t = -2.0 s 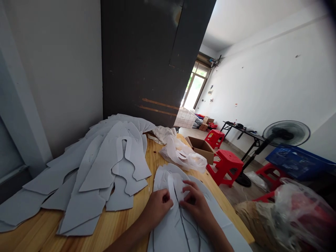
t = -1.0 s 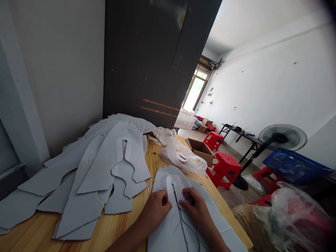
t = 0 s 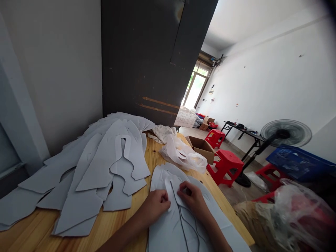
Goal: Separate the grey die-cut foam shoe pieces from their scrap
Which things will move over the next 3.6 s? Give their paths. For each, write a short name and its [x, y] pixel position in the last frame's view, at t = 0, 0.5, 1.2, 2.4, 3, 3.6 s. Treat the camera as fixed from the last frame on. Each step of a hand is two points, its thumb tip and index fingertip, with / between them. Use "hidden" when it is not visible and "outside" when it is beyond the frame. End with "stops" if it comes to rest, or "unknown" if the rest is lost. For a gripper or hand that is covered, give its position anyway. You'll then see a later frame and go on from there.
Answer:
right hand: [180, 193]/[181, 194] [180, 192]/[177, 186] [177, 188]/[178, 188] [175, 186]/[173, 179] [172, 180]/[171, 177] [184, 176]/[186, 177]

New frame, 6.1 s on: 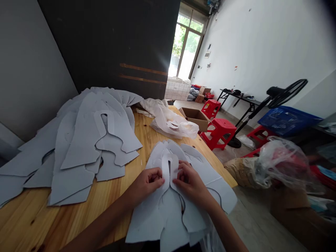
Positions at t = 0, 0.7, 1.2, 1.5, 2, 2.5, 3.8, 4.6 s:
right hand: [175, 181]/[176, 178] [175, 183]/[175, 179] [175, 184]/[177, 179] [175, 183]/[176, 178] [173, 178]/[176, 178] [174, 174]/[174, 171] [173, 169]/[170, 164] [174, 170]/[168, 158]

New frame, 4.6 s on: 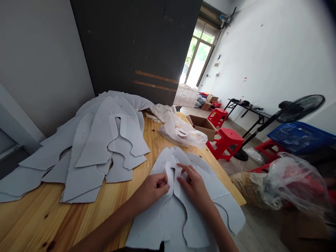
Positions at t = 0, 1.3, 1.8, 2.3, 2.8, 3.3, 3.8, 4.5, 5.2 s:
white U-shaped strip: [172, 173] [172, 176] [176, 192] [178, 187] [185, 193] [178, 187] [177, 183] [176, 184] [174, 184]
left hand: [169, 186]/[164, 189] [168, 189]/[164, 191] [169, 218]/[159, 220] [171, 192]/[161, 197] [172, 186]/[165, 191] [171, 177]/[164, 181] [171, 174]/[168, 177] [169, 176]/[167, 178] [168, 174]/[165, 175]
right hand: [181, 178]/[176, 165] [179, 177]/[178, 170] [181, 183]/[178, 175] [190, 193]/[189, 191] [187, 209]/[193, 214] [179, 212]/[184, 213] [177, 202]/[177, 202] [177, 202]/[181, 205] [177, 208]/[183, 207]

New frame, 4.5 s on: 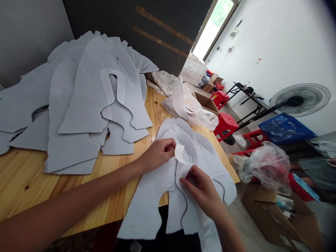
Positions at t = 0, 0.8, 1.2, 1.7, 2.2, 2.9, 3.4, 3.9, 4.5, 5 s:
white U-shaped strip: [182, 162] [179, 161] [181, 161] [180, 161] [178, 160] [177, 160] [177, 160] [177, 160] [174, 158] [176, 156]
right hand: [182, 179]/[185, 181] [179, 183]/[187, 183] [179, 181]/[188, 182] [180, 178]/[187, 182] [179, 174]/[187, 182] [178, 170]/[181, 175] [178, 170]/[182, 176] [180, 169]/[180, 165] [179, 165]/[181, 168] [182, 164]/[181, 162]

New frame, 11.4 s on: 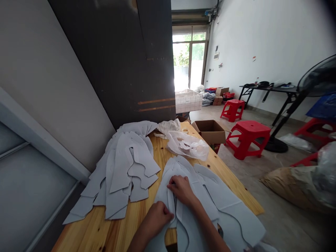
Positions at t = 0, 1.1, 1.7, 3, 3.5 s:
left hand: [168, 215]/[167, 216] [171, 215]/[165, 214] [172, 215]/[177, 206] [172, 215]/[177, 204] unknown

